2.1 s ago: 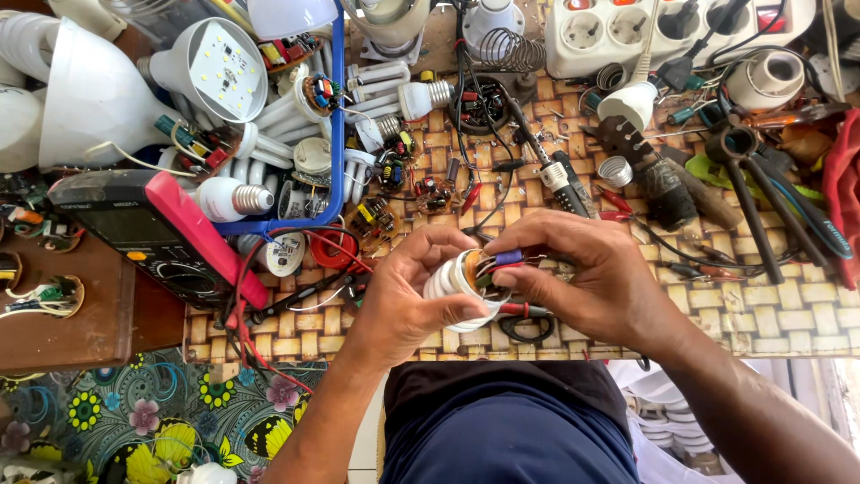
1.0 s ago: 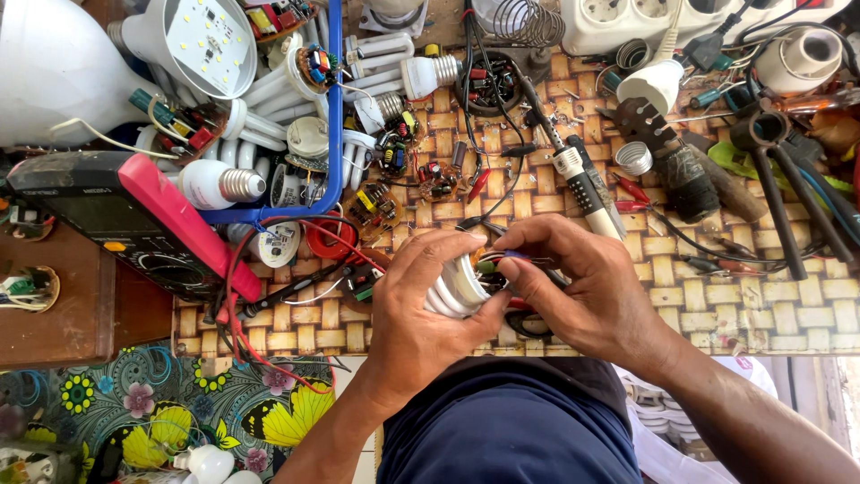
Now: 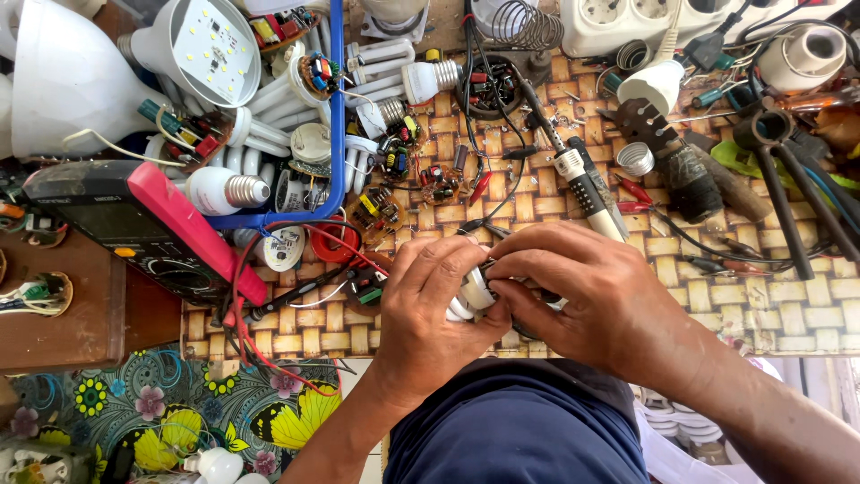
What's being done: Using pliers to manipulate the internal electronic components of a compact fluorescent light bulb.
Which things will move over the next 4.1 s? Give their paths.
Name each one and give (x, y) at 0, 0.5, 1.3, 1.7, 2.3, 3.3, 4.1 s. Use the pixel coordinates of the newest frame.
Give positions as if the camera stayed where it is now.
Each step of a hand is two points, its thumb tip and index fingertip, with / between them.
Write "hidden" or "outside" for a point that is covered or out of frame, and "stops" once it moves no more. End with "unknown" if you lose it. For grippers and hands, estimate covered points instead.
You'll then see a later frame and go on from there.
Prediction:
white spiral CFL bulb with exposed circuit board: (474, 289) (479, 290) (478, 288) (480, 289) (471, 296) (492, 310) (487, 307)
left hand: (501, 282)/(485, 252) (512, 284)/(492, 251) (511, 284)/(487, 248) (513, 284)/(490, 253) (519, 305)/(493, 256) (530, 299)/(511, 269) (532, 307)/(508, 269)
right hand: (496, 282)/(492, 281) (513, 266)/(512, 270) (511, 294)/(515, 280) (519, 291)/(518, 291) (513, 293)/(507, 280) (525, 288)/(519, 290) (525, 297)/(509, 284)

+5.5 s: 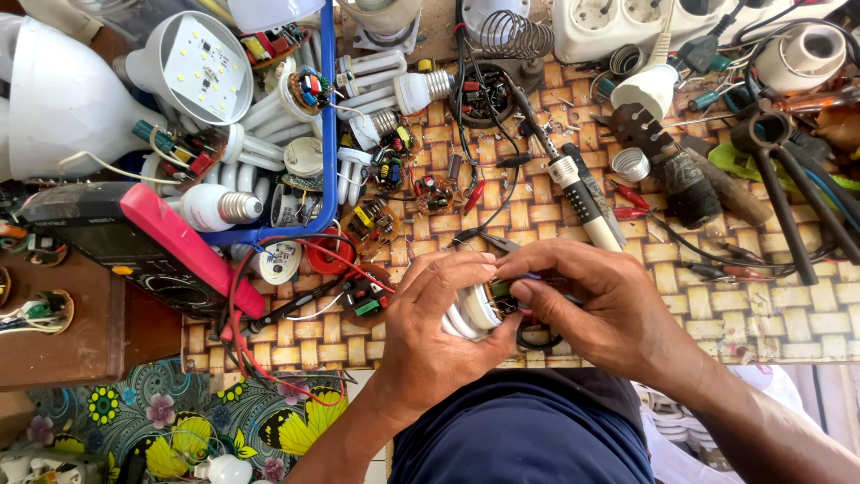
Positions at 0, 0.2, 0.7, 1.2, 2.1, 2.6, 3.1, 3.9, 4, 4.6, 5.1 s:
left hand: (517, 307)/(493, 273) (517, 305)/(485, 270) (503, 294)/(472, 263) (505, 302)/(483, 276) (502, 294)/(494, 276) (513, 305)/(490, 267) (499, 290)/(487, 265) (510, 292)/(489, 265) (510, 291)/(490, 266) (523, 299)/(493, 267) (516, 300)/(494, 264)
right hand: (520, 288)/(504, 277) (541, 278)/(529, 266) (513, 311)/(501, 287) (506, 305)/(505, 303) (500, 295)/(509, 293) (508, 298)/(514, 296) (496, 285)/(509, 285) (506, 283)/(516, 289) (506, 283)/(516, 289) (513, 298)/(504, 273) (519, 283)/(508, 269)

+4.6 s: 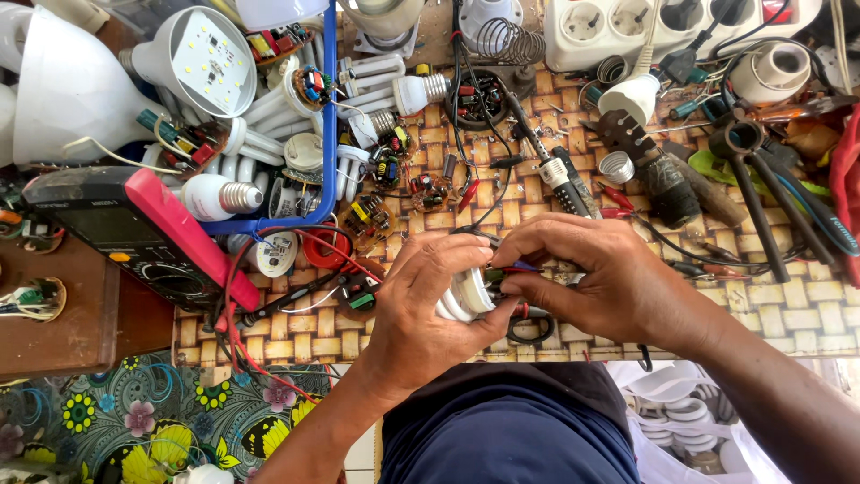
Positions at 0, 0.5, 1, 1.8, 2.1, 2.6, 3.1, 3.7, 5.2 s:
white spiral CFL bulb with exposed circuit board: (469, 293) (474, 289) (477, 291) (483, 295) (483, 289) (480, 290) (472, 298) (452, 289) (415, 271)
black-handled needle-nose pliers: (500, 247) (500, 247) (500, 247) (500, 247) (500, 247) (500, 247) (500, 247) (500, 247) (556, 257)
left hand: (516, 288)/(488, 255) (509, 290)/(489, 253) (507, 287)/(496, 255) (504, 281)/(497, 261) (506, 274)/(495, 252) (520, 294)/(487, 251) (498, 289)/(486, 261) (478, 278)/(461, 254) (439, 259)/(415, 239)
right hand: (507, 286)/(498, 262) (512, 273)/(502, 260) (513, 271)/(500, 257) (510, 286)/(513, 278) (509, 278)/(509, 278) (489, 267)/(496, 261) (496, 290)/(494, 287) (528, 242)/(533, 243) (544, 262)/(552, 256)

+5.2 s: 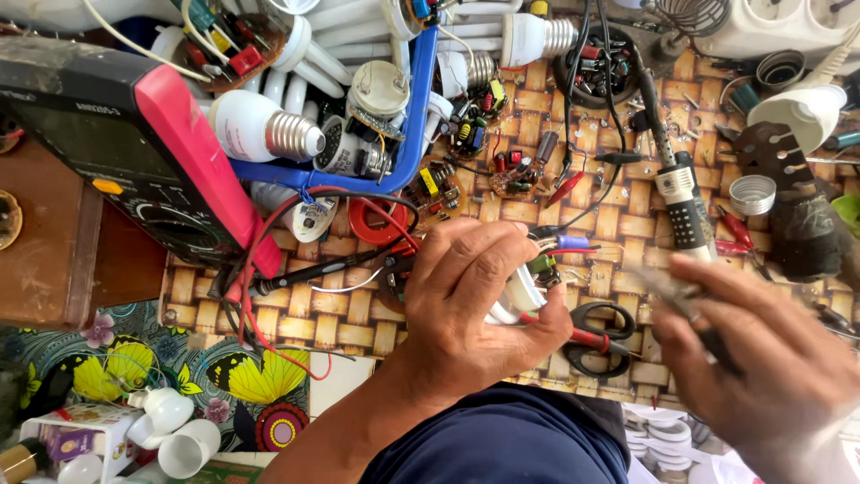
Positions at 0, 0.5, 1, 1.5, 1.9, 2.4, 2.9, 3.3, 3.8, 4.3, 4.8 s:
white spiral CFL bulb with exposed circuit board: (520, 289) (523, 290) (525, 291) (536, 296) (545, 294) stops
black-handled needle-nose pliers: (676, 296) (590, 298) (592, 299) (601, 300) (600, 297) (595, 299) (601, 296) (606, 295) (607, 297) (608, 304) (603, 310)
left hand: (554, 279)/(533, 248) (546, 281)/(533, 250) (550, 280)/(539, 252) (571, 288)/(552, 256) (581, 288)/(563, 258) (563, 288)/(562, 252) (572, 289)/(569, 256) (575, 289)/(569, 256) (575, 289)/(569, 256) (581, 289)/(573, 258) (567, 290)/(568, 256)
right hand: (666, 302)/(671, 293) (598, 327)/(616, 318) (605, 322)/(636, 335) (608, 326)/(663, 326) (617, 327)/(654, 340) (608, 325)/(642, 338) (612, 327)/(637, 323) (619, 323)/(656, 336) (620, 323)/(655, 336) (626, 327)/(663, 353) (620, 336)/(653, 354)

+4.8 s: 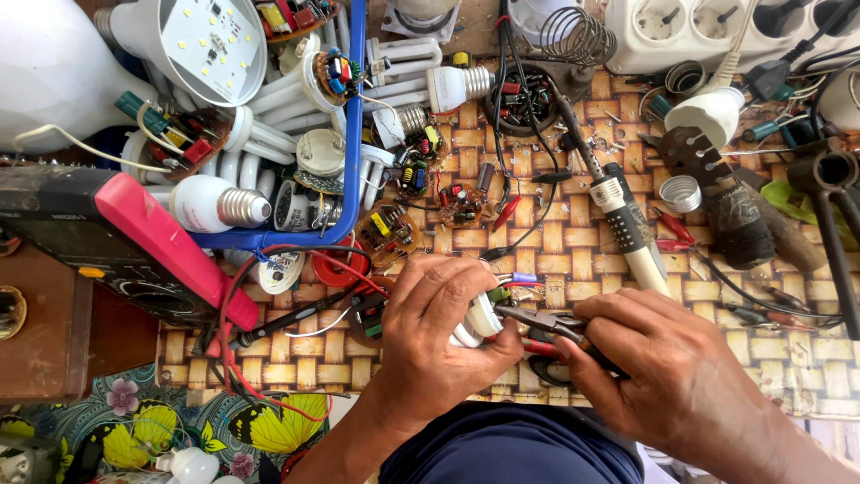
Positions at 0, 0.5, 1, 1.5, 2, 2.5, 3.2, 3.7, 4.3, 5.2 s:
white spiral CFL bulb with exposed circuit board: (481, 317) (490, 322) (488, 320) (484, 333) (480, 327) (485, 327) (486, 329) (483, 337) (451, 339) (472, 332)
black-handled needle-nose pliers: (546, 321) (546, 312) (545, 316) (550, 324) (547, 335) (549, 333) (545, 334) (574, 336) (570, 308) hidden
left hand: (502, 308)/(493, 278) (524, 313)/(503, 284) (517, 315)/(505, 288) (523, 340)/(515, 305) (506, 326)/(499, 293) (522, 322)/(499, 292) (522, 327)/(504, 291) (518, 330)/(491, 300) (490, 323)/(451, 300) (522, 323)/(487, 293)
right hand: (561, 344)/(597, 358) (557, 336)/(598, 349) (559, 344)/(594, 351) (564, 352)/(607, 365) (561, 366)/(600, 378) (561, 363)/(601, 370) (558, 357)/(597, 365) (588, 366)/(616, 371) (577, 335)/(604, 342) (510, 309)/(496, 288)

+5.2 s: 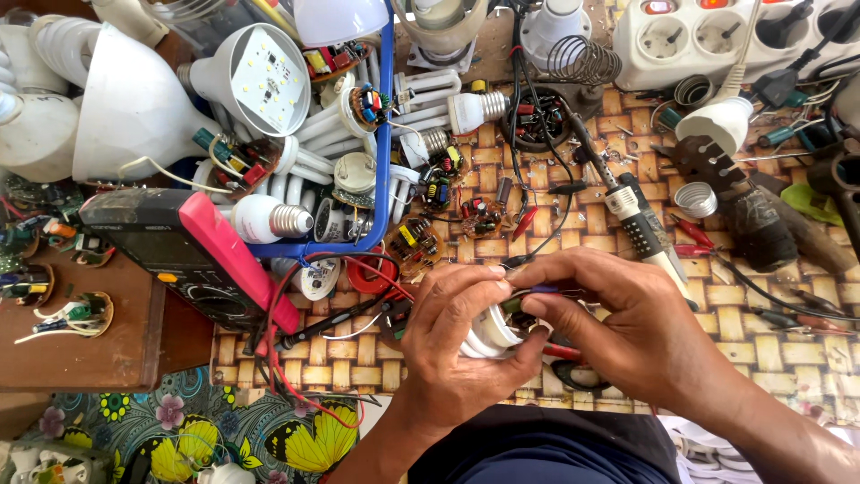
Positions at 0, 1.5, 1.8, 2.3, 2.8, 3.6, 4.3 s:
white spiral CFL bulb with exposed circuit board: (493, 328) (505, 320) (509, 319) (515, 318) (519, 318) (510, 320) (510, 316)
left hand: (540, 320)/(505, 290) (542, 312)/(518, 279) (536, 313)/(521, 282) (548, 312)/(521, 282) (562, 329)/(524, 284) (542, 312)/(521, 286) (542, 314)/(515, 280)
right hand: (528, 306)/(515, 289) (558, 290)/(548, 264) (543, 320)/(547, 308) (563, 333)/(541, 317) (543, 325)/(539, 327) (536, 329)/(535, 308) (548, 319)/(536, 310)

